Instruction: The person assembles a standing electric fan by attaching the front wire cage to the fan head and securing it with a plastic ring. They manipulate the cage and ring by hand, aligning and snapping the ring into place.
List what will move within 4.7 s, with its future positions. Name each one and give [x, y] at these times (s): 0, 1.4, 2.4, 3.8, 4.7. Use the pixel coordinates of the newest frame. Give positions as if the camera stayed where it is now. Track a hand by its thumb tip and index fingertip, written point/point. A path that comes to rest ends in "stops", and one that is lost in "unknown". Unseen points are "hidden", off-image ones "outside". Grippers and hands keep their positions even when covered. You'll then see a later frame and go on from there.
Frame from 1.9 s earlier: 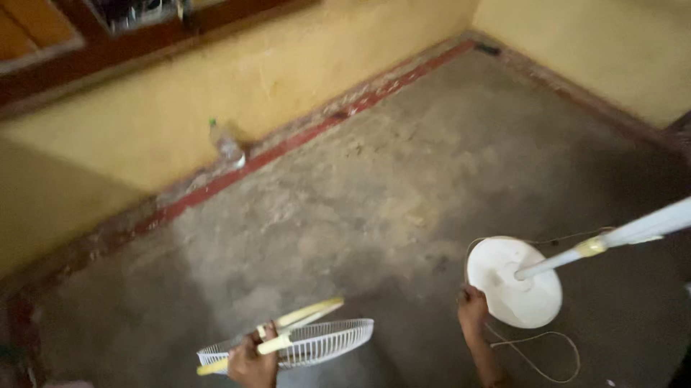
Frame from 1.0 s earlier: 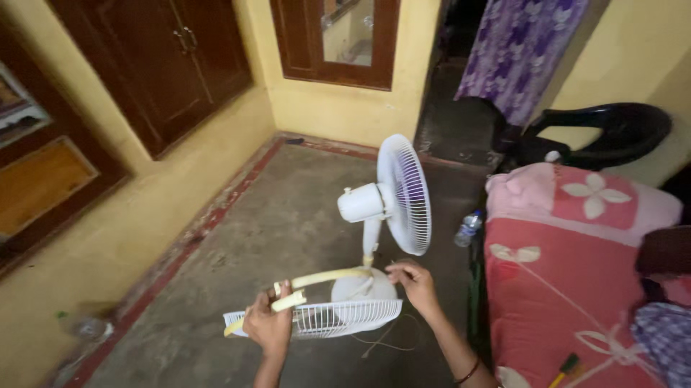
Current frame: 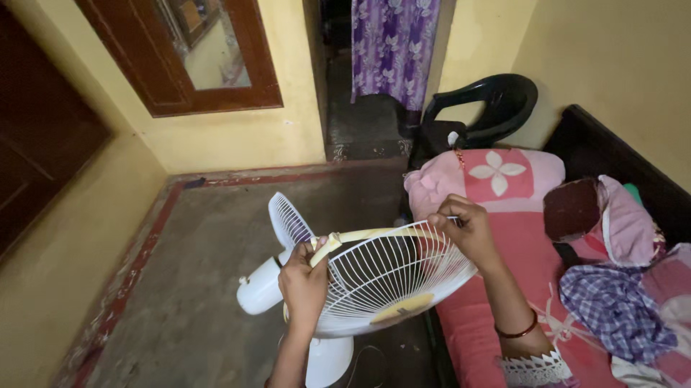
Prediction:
white wire front fan cage: [383, 280] [284, 220] [287, 203] [284, 238] [296, 192]
cream plastic locking ring: [367, 234] [252, 205] [232, 176] [297, 203] [275, 157]
left hand: [324, 243]/[323, 254] [247, 216]/[248, 229] [261, 203]/[264, 217] [256, 271]/[271, 276] [264, 200]/[275, 212]
right hand: [431, 219]/[442, 223] [268, 173]/[268, 179] [236, 172]/[231, 174] [250, 185]/[236, 182] [259, 155]/[236, 137]

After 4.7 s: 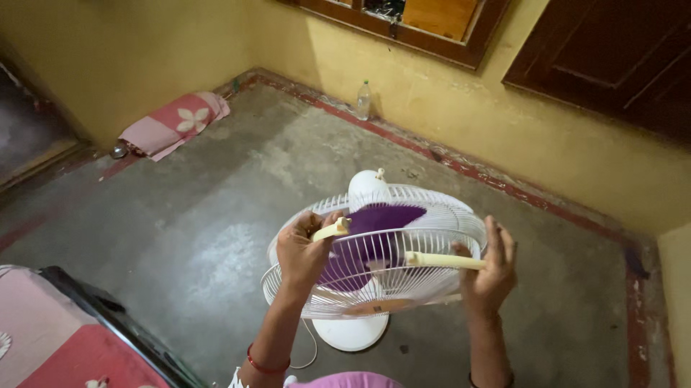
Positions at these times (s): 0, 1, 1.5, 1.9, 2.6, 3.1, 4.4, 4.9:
white wire front fan cage: [373, 275] outside outside outside [392, 359] [415, 301] outside outside
cream plastic locking ring: [437, 261] outside outside [366, 378] [344, 378] [375, 352] outside outside
left hand: [338, 214]/[331, 231] [259, 320]/[260, 339] [156, 291]/[175, 309] [169, 267]/[188, 281] [298, 246]/[301, 246] [361, 164]/[347, 166] outside outside
right hand: [453, 245]/[489, 220] [487, 338]/[487, 329] [479, 332]/[483, 314] [484, 314]/[497, 296] [465, 296]/[470, 295] [447, 297]/[451, 293] [354, 336]/[337, 326] outside

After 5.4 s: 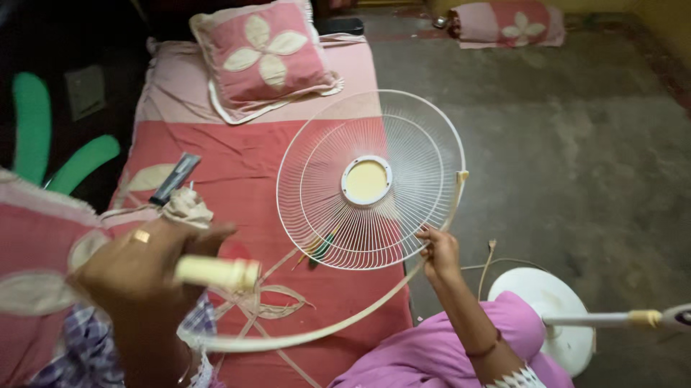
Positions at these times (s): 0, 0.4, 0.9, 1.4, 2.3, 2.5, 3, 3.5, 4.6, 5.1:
white wire front fan cage: [368, 180] [329, 198] [316, 192] stops
cream plastic locking ring: [302, 337] [254, 353] [269, 386] [278, 383] [284, 368] [281, 370] [288, 374] [287, 376] [291, 376] [293, 372]
left hand: [234, 233]/[203, 237] [305, 215]/[276, 193] [323, 211]/[309, 208] [337, 217]/[330, 211] [342, 224]/[349, 211] [341, 223]/[342, 214] [341, 222]/[348, 209] [339, 219]/[340, 213] [338, 227]/[337, 217] [339, 232]/[341, 220]
right hand: [425, 235]/[422, 228] [392, 232]/[389, 237] [388, 247]/[385, 237] [388, 256]/[384, 243] [397, 269]/[394, 255] [394, 272]/[391, 257] [395, 272]/[394, 255] [393, 271]/[394, 254] [394, 274]/[393, 259] [393, 277]/[393, 263]

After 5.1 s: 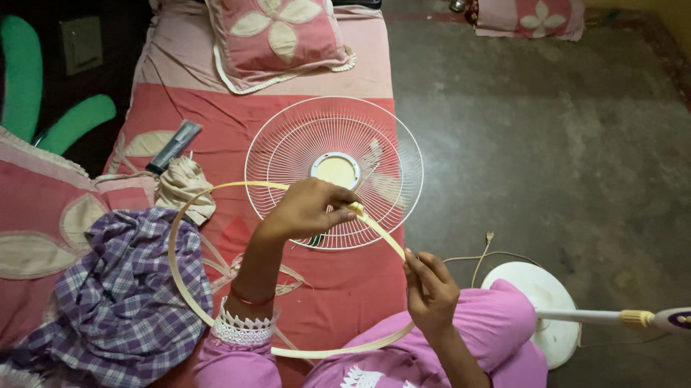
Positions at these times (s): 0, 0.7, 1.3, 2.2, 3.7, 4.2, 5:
cream plastic locking ring: [302, 354] [322, 339] [389, 312] [437, 313] [552, 288] [555, 275] [545, 268]
small metal screw: hidden hidden hidden hidden [398, 274] [417, 270] [430, 273]
left hand: [356, 216]/[358, 203] [379, 196]/[379, 180] [402, 213]/[408, 188] [396, 250]/[403, 225] [394, 289]/[400, 262] [409, 283]/[404, 259] [432, 286]/[433, 263]
right hand: [407, 266]/[409, 252] [432, 251]/[430, 236] [506, 218]/[501, 208] [523, 226]/[506, 221] [427, 292]/[408, 276] [439, 278]/[433, 273] [461, 289]/[446, 267]

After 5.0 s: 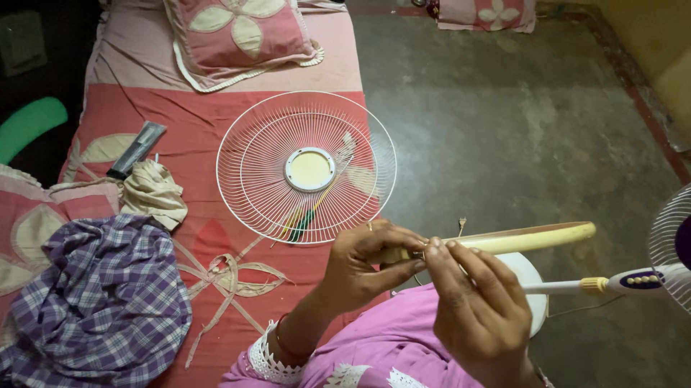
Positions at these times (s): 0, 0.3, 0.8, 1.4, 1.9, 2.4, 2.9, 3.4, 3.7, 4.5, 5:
white wire front fan cage: [309, 169] [309, 169] [309, 169] [309, 169] [309, 169] [309, 169] [309, 169] [311, 166] [313, 170] [359, 151] [495, 107]
cream plastic locking ring: [524, 238] [540, 233] [554, 257] [559, 253] [408, 334] [368, 327] [375, 313] [368, 312] [368, 313] [364, 316] [452, 243]
small metal screw: [420, 253] [413, 250] [410, 248] [408, 246] [469, 207] [424, 152] [412, 149] [406, 161] [406, 165] [435, 187] hidden
left hand: [421, 267]/[420, 245] [411, 264]/[411, 241] [407, 261]/[409, 249] [390, 248]/[395, 240] [293, 195]/[295, 183] [278, 152]/[265, 154] [233, 161]/[230, 148] [230, 180]/[224, 167] [233, 180]/[233, 183] [254, 146]/[257, 144] [298, 96]/[299, 81]
right hand: [449, 266]/[435, 246] [431, 259]/[437, 242] [431, 267]/[437, 254] [418, 255]/[420, 244] [479, 215]/[482, 206] [431, 157]/[433, 150] [419, 155]/[418, 151] [412, 165]/[411, 161] [411, 167]/[410, 162] [440, 196]/[440, 184] [625, 202]/[627, 190]

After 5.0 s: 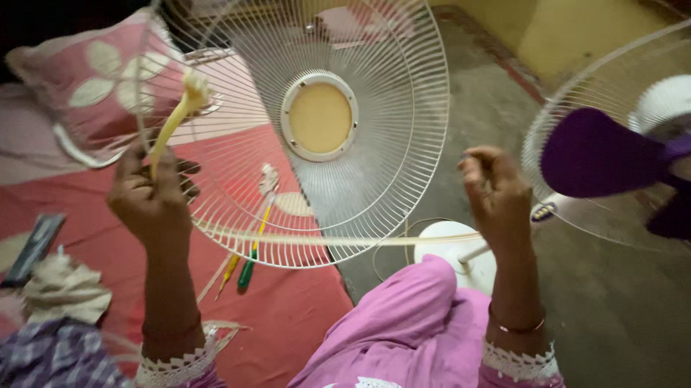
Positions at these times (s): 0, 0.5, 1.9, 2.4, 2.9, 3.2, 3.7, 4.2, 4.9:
white wire front fan cage: [318, 116] [486, 78] [552, 123] [481, 120] [433, 156] [437, 185] [493, 208] [385, 185] [226, 192]
cream plastic locking ring: [351, 241] [491, 232] [567, 257] [496, 248] [435, 283] [437, 297] [490, 343] [454, 306] [397, 311]
left hand: [164, 150]/[162, 136] [310, 90]/[308, 76] [400, 97]/[397, 84] [340, 109]/[337, 96] [315, 137]/[322, 132] [328, 144]/[336, 148] [387, 162]/[396, 170] [265, 192]/[271, 188] [179, 262]/[171, 260]
right hand: [472, 163]/[471, 153] outside outside outside [561, 237]/[595, 170] [561, 243]/[613, 203] [647, 264]/outside [502, 198]/[522, 159] [364, 175]/[344, 166]

